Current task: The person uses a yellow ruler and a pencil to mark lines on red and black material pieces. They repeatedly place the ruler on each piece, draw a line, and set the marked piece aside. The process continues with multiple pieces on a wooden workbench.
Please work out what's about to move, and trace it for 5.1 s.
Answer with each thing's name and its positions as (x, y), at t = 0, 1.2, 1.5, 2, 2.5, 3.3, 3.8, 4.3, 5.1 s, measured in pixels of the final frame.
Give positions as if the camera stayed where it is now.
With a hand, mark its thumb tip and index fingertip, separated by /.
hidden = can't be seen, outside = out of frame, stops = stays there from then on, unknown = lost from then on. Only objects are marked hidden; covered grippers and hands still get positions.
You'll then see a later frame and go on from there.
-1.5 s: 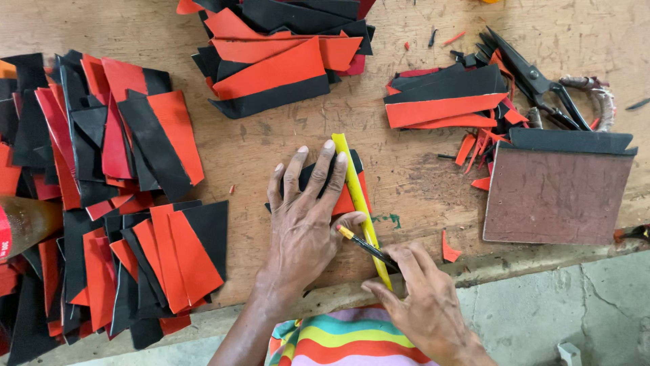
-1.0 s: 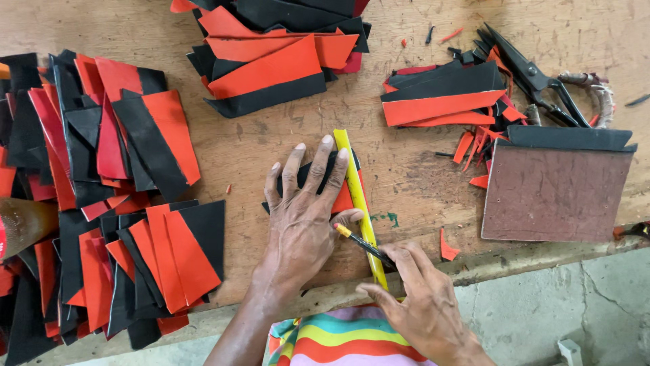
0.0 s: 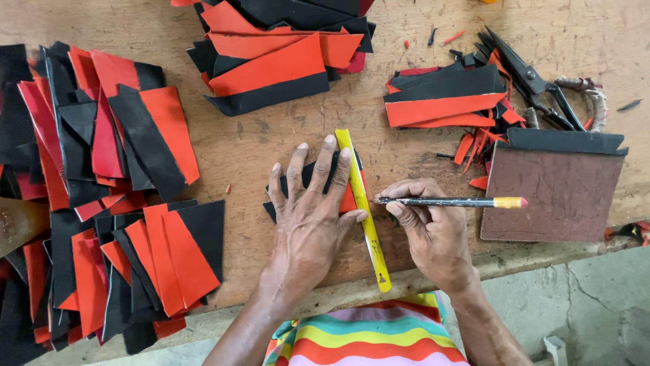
yellow ruler: (364, 211) (363, 214) (364, 207) (403, 193) (397, 188) (432, 171) (391, 220) (368, 222) (371, 220)
black pencil with eraser: (450, 202) (434, 178) (368, 223) (413, 216) (437, 211) (475, 195) (422, 252) (377, 253) (480, 217)
wide red and black piece: (325, 191) (322, 193) (324, 191) (321, 204) (317, 188) (329, 193) (331, 195) (331, 187) (330, 187)
left hand: (364, 217)/(346, 153) (365, 218)/(347, 154) (344, 220)/(329, 144) (330, 212)/(296, 140) (295, 193)/(254, 161) (314, 236)/(259, 161) (303, 209)/(279, 167) (372, 221)/(358, 163) (373, 220)/(363, 156)
right hand: (389, 205)/(392, 198) (379, 196)/(384, 189) (364, 254)/(391, 222) (407, 227)/(416, 230) (419, 222)/(421, 220) (451, 218)/(444, 209) (404, 263)/(402, 259) (379, 262)/(389, 254) (431, 212)/(433, 202)

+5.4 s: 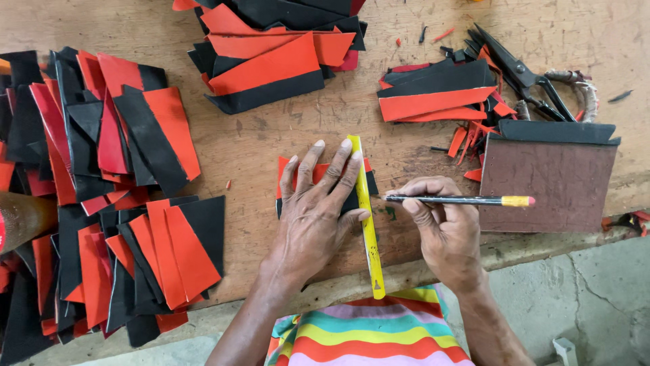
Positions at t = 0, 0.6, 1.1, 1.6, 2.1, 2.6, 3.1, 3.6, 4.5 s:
yellow ruler: (367, 217) (365, 218) (369, 218) (361, 218) (404, 192) (478, 176) (461, 175) (454, 173) (451, 170)
black pencil with eraser: (457, 200) (438, 199) (455, 162) (388, 208) (432, 207) (544, 186) (529, 180) (523, 178) (521, 176)
wide red and black piece: (326, 186) (325, 189) (326, 187) (327, 187) (317, 192) (465, 87) (456, 88) stops
narrow red and black piece with pointed tip: (267, 75) (267, 75) (267, 75) (267, 75) (267, 75) (267, 75) (286, 56) (343, 150) (347, 155)
left hand: (367, 218)/(357, 154) (365, 217)/(355, 153) (365, 217)/(355, 154) (338, 212)/(314, 170) (306, 176)/(301, 161) (463, 76)/(478, 39) (304, 92)/(275, 20) (350, 128)/(342, 108) (334, 129)/(330, 110)
right hand: (407, 202)/(409, 196) (388, 196)/(392, 188) (417, 169)/(414, 169) (370, 253)/(407, 217) (415, 229)/(422, 222) (504, 217)/(485, 203) (486, 210)/(473, 196) (477, 207)/(472, 194) (475, 204)/(467, 191)

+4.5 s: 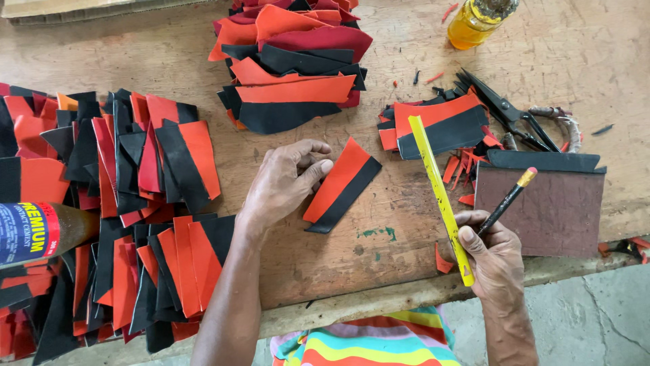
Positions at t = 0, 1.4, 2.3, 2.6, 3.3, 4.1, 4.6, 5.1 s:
yellow ruler: (442, 200) (442, 203) (439, 203) (439, 205) (376, 250) (363, 253) (354, 247) (351, 251)
black pencil with eraser: (505, 204) (505, 204) (503, 204) (501, 208) (412, 256) (396, 260) (394, 197) (397, 186)
narrow red and black piece with pointed tip: (342, 186) (344, 197) (343, 195) (345, 199) (327, 194) (318, 203) stops
left hand: (330, 164)/(328, 149) (342, 251)/(339, 154) (345, 211)/(325, 194) (338, 183)/(317, 146) (295, 200)/(277, 173) (308, 208)/(299, 187) (357, 236)/(341, 190) (349, 239)/(347, 194)
right hand: (465, 231)/(459, 220) (466, 233)/(460, 223) (463, 234)/(460, 224) (463, 236)/(457, 224) (393, 272)/(399, 274) (377, 275)/(381, 275) (373, 222)/(389, 213) (378, 209)/(388, 201)

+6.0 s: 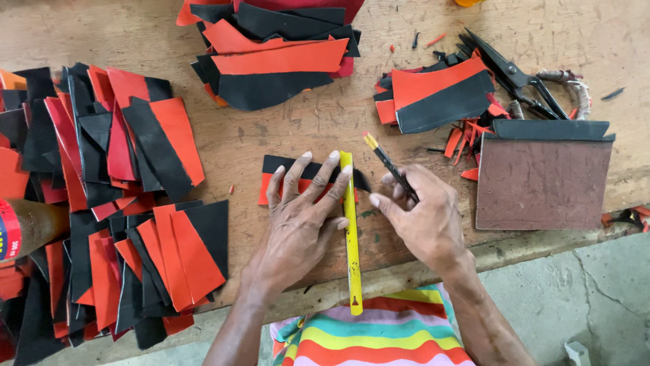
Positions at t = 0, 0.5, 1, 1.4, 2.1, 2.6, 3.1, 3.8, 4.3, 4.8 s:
yellow ruler: (351, 233) (352, 233) (355, 234) (355, 232) (355, 232) (353, 232) (354, 232) (407, 194) (439, 213) (436, 213)
black pencil with eraser: (393, 171) (376, 290) (378, 284) (415, 278) (418, 179) (427, 162) (360, 227) (428, 193) (458, 210) (458, 213)
narrow red and black piece with pointed tip: (310, 183) (311, 182) (310, 183) (310, 181) (310, 182) (309, 182) (317, 183) (331, 175) (335, 170) (330, 176)
left hand: (345, 223)/(347, 169) (347, 225)/(349, 168) (352, 225)/(348, 167) (351, 224)/(347, 167) (353, 223)/(347, 166) (353, 222)/(345, 165) (321, 214)/(312, 166) (308, 151)/(306, 151) (302, 152)/(298, 154) (260, 172)/(246, 171)
right hand: (374, 198)/(388, 185) (368, 306)/(370, 306) (368, 298)/(376, 306) (399, 285)/(393, 291) (370, 185)/(373, 177) (381, 163)/(378, 158) (356, 259)/(374, 231) (412, 219)/(411, 218) (447, 235)/(446, 232) (448, 241)/(443, 233)

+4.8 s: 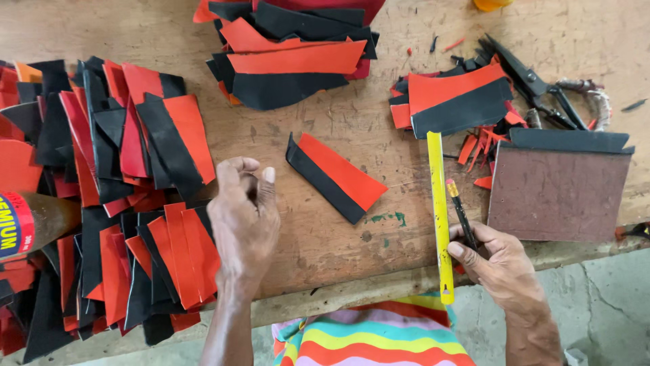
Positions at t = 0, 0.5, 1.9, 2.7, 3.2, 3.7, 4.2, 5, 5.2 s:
yellow ruler: (441, 218) (439, 212) (466, 181) (464, 174) (463, 169) (460, 170) (459, 169) (372, 203) (369, 197)
black pencil with eraser: (463, 219) (462, 219) (493, 206) (490, 193) (490, 188) (486, 187) (485, 187) (398, 221) (393, 221)
narrow red and black piece with pointed tip: (336, 177) (325, 192) (457, 94) stops
red and black piece with curved edge: (292, 73) (292, 73) (311, 45) (340, 167) (345, 181) (355, 198) (351, 179) (356, 182) (356, 182)
left hand: (268, 171)/(254, 170) (333, 219)/(350, 187) (323, 75)/(315, 16) (335, 130)/(324, 123) (336, 150)/(327, 127) (368, 168)/(359, 131) (329, 115)/(325, 105) (338, 133)/(337, 109) (359, 128)/(357, 107)
right hand: (452, 246)/(447, 239) (448, 244)/(446, 233) (465, 219)/(462, 208) (463, 210)/(462, 202) (460, 208)/(460, 199) (458, 208)/(458, 201) (458, 209)/(457, 202) (385, 239)/(387, 228) (377, 245)/(388, 218)

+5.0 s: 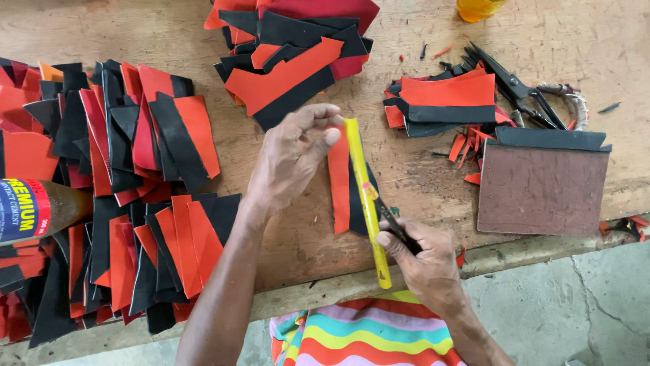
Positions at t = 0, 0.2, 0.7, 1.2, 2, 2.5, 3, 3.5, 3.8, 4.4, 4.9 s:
black pencil with eraser: (392, 221) (388, 220) (370, 264) (369, 267) (369, 265) (370, 266) (373, 274) (374, 283) stops
left hand: (334, 136)/(333, 114) (354, 132)/(352, 113) (352, 133)/(350, 114) (345, 135)/(350, 117) (343, 180)/(351, 150) (345, 189)/(354, 153) (338, 189)/(353, 157) (345, 188)/(353, 157) (344, 188)/(354, 157) (341, 188)/(353, 158) (345, 194)/(356, 158)
right hand: (380, 237)/(382, 228) (373, 243)/(383, 217) (373, 275)/(374, 242) (378, 273)/(375, 241) (376, 275)/(377, 239) (376, 276)/(377, 242) (380, 277)/(379, 245) (385, 274)/(379, 250) (381, 276)/(377, 250) (384, 274)/(379, 251) (389, 270)/(380, 249)

